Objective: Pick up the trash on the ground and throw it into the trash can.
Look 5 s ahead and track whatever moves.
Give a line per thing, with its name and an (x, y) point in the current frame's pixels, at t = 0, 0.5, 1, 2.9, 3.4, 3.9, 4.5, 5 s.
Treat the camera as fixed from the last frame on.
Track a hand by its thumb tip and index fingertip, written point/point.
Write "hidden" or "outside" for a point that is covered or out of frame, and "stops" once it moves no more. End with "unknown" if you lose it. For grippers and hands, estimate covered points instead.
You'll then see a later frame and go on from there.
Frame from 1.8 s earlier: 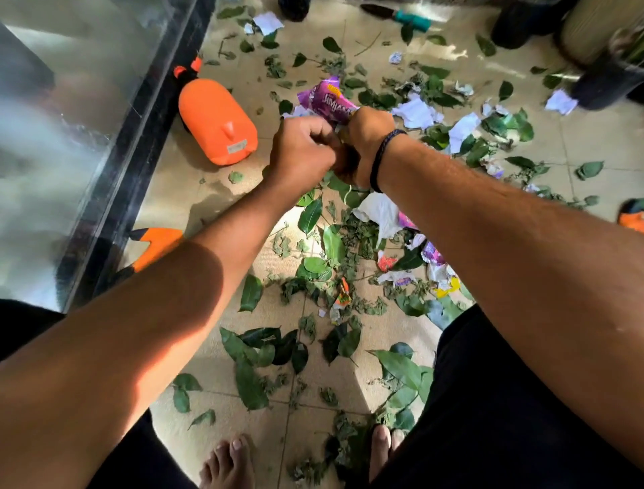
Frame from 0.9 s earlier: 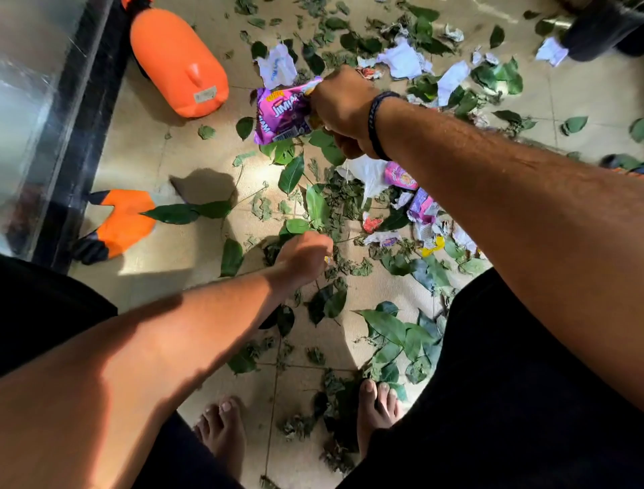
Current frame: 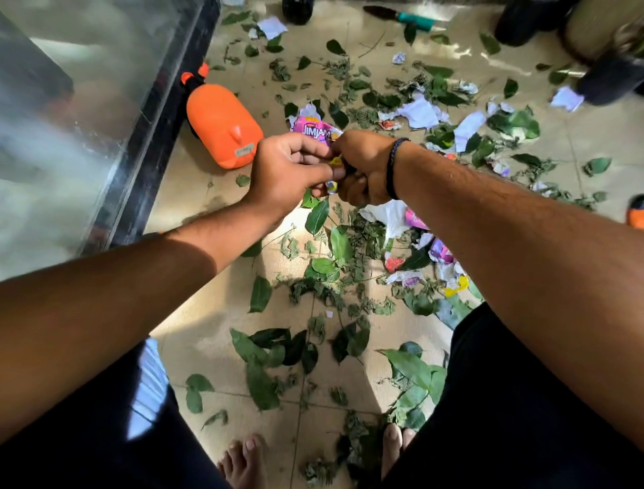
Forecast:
purple JimJam biscuit wrapper: (315, 129) (323, 173) (324, 187) (454, 137) hidden hidden (388, 117) (356, 163)
red and white wrapper: (393, 263) (393, 263) (393, 263) (393, 263) (412, 231) (434, 192) (336, 160) hidden
left hand: (334, 176)/(325, 160) (331, 299)/(329, 303) (320, 309)/(321, 318) (416, 225)/(421, 230) (382, 254)/(392, 251) (416, 177)/(413, 197) (336, 147)/(346, 146) (372, 115)/(383, 138)
right hand: (331, 154)/(322, 171) (345, 173)/(349, 191) (346, 180)/(353, 197) (474, 156)/(477, 160) unknown

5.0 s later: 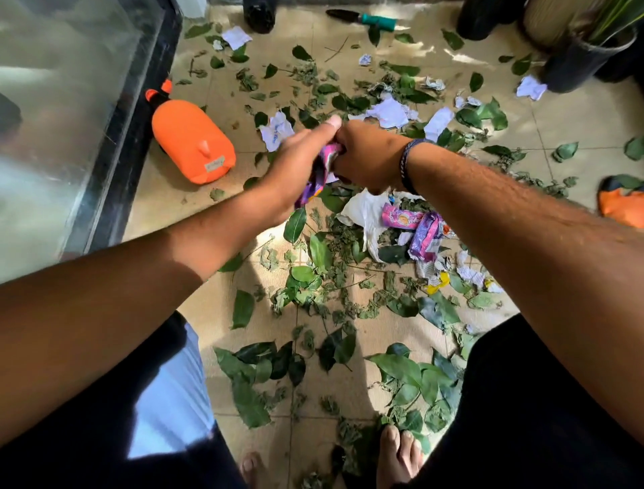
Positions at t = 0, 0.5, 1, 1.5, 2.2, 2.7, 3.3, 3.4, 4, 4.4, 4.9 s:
purple JimJam biscuit wrapper: (320, 171) (316, 187) (329, 180) (342, 248) (331, 268) (348, 288) (358, 290) (358, 290) (319, 261) (319, 347) hidden
yellow and white crumpled wrapper: (492, 285) (492, 285) (492, 285) (492, 285) (492, 285) (492, 285) (492, 285) (492, 285) (489, 266) (478, 286) hidden
left hand: (331, 123)/(345, 144) (309, 146)/(325, 173) (326, 162)/(326, 173) (359, 222)/(357, 228) (348, 242)/(357, 247) (373, 263)/(379, 272) (383, 269)/(387, 278) (382, 269)/(385, 279) (331, 234)/(339, 243) (310, 310)/(322, 318) unknown
right hand: (339, 159)/(341, 171) (320, 158)/(319, 171) (374, 148)/(390, 155) (483, 271)/(482, 264) (484, 279)/(484, 275) (493, 308)/(497, 303) (496, 312)/(494, 310) (507, 302)/(506, 301) (491, 272)/(490, 271) (477, 282)/(474, 290) unknown

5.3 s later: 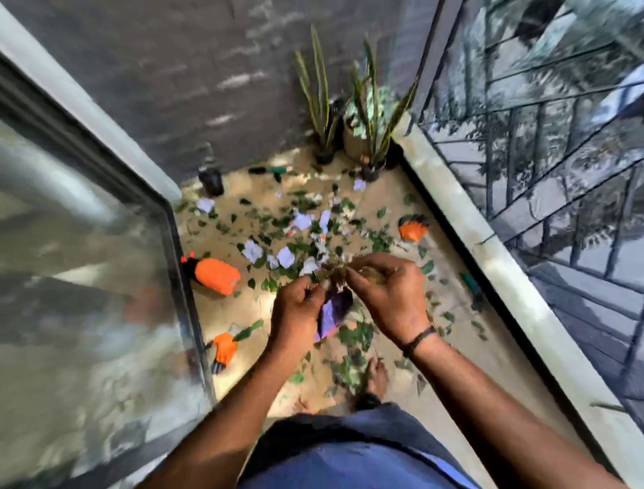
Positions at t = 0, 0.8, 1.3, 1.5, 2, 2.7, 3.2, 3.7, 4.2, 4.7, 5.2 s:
purple JimJam biscuit wrapper: (333, 314) (360, 284) (531, 374) (609, 486) outside outside outside outside outside stops
yellow and white crumpled wrapper: (339, 272) (406, 254) outside outside outside hidden hidden outside outside outside outside
left hand: (331, 278)/(323, 298) (365, 245)/(375, 253) outside outside outside unknown
right hand: (352, 264)/(352, 262) (411, 261)/(412, 269) outside outside outside unknown

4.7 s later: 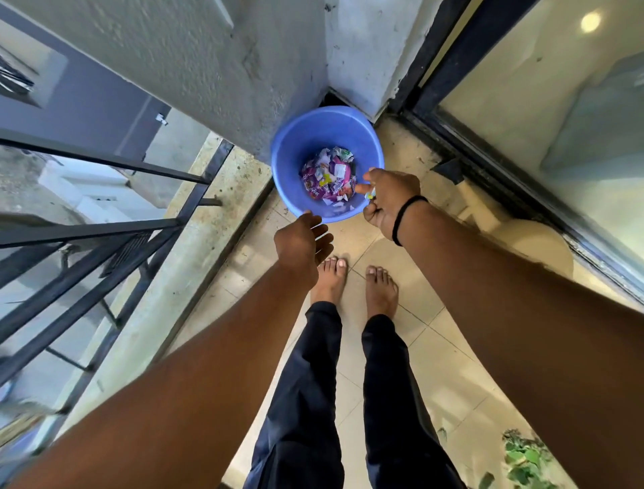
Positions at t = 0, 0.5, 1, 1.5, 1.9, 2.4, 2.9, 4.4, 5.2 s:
left hand: (312, 215)/(325, 223) (293, 183)/(306, 197) (413, 321)/(424, 325) outside outside outside outside outside outside
right hand: (368, 178)/(361, 181) (392, 147)/(364, 165) (490, 332)/(465, 330) outside outside outside outside outside outside

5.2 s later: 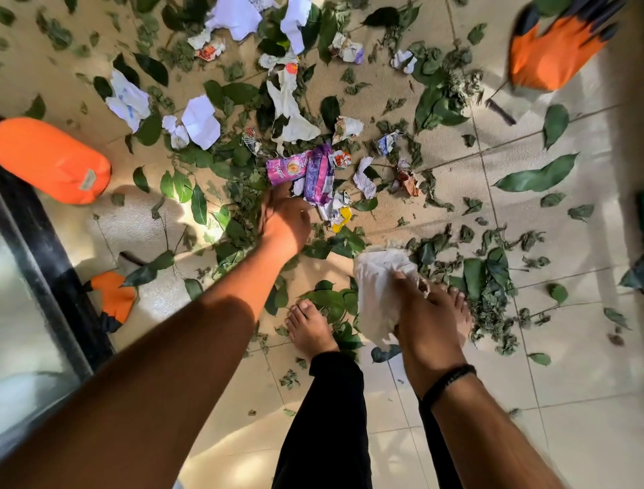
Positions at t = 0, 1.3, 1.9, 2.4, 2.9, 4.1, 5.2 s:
large white crumpled tissue: (382, 290) (363, 314) hidden hidden hidden hidden outside
pink snack wrapper: (287, 167) (305, 226) hidden hidden hidden hidden outside
left hand: (301, 218)/(312, 212) (306, 268)/(318, 276) unknown
right hand: (392, 269)/(382, 274) (388, 324)/(373, 295) unknown

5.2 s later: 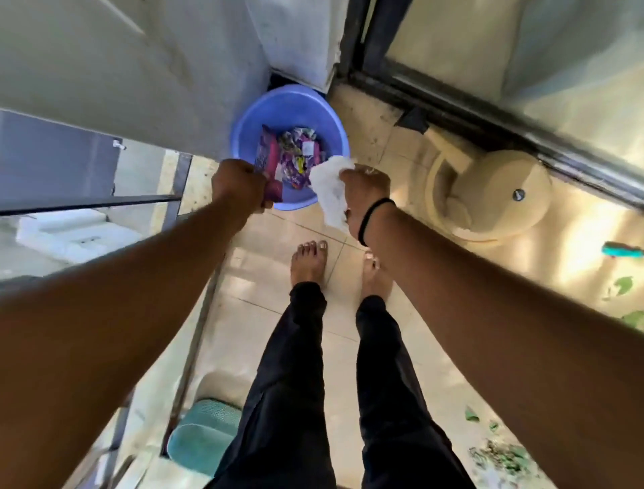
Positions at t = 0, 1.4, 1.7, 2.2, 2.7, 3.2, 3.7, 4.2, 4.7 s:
small white paper scrap: hidden (547, 420) (547, 420) (547, 420) (547, 420) (593, 485) outside outside outside
left hand: (265, 180)/(265, 186) (544, 393)/(536, 390) outside outside (536, 416)/(533, 403) outside/(591, 488) outside (634, 477)/(626, 470) (629, 445)/(622, 434)
right hand: (343, 183)/(332, 181) (613, 414)/(594, 406) outside outside outside outside outside outside outside

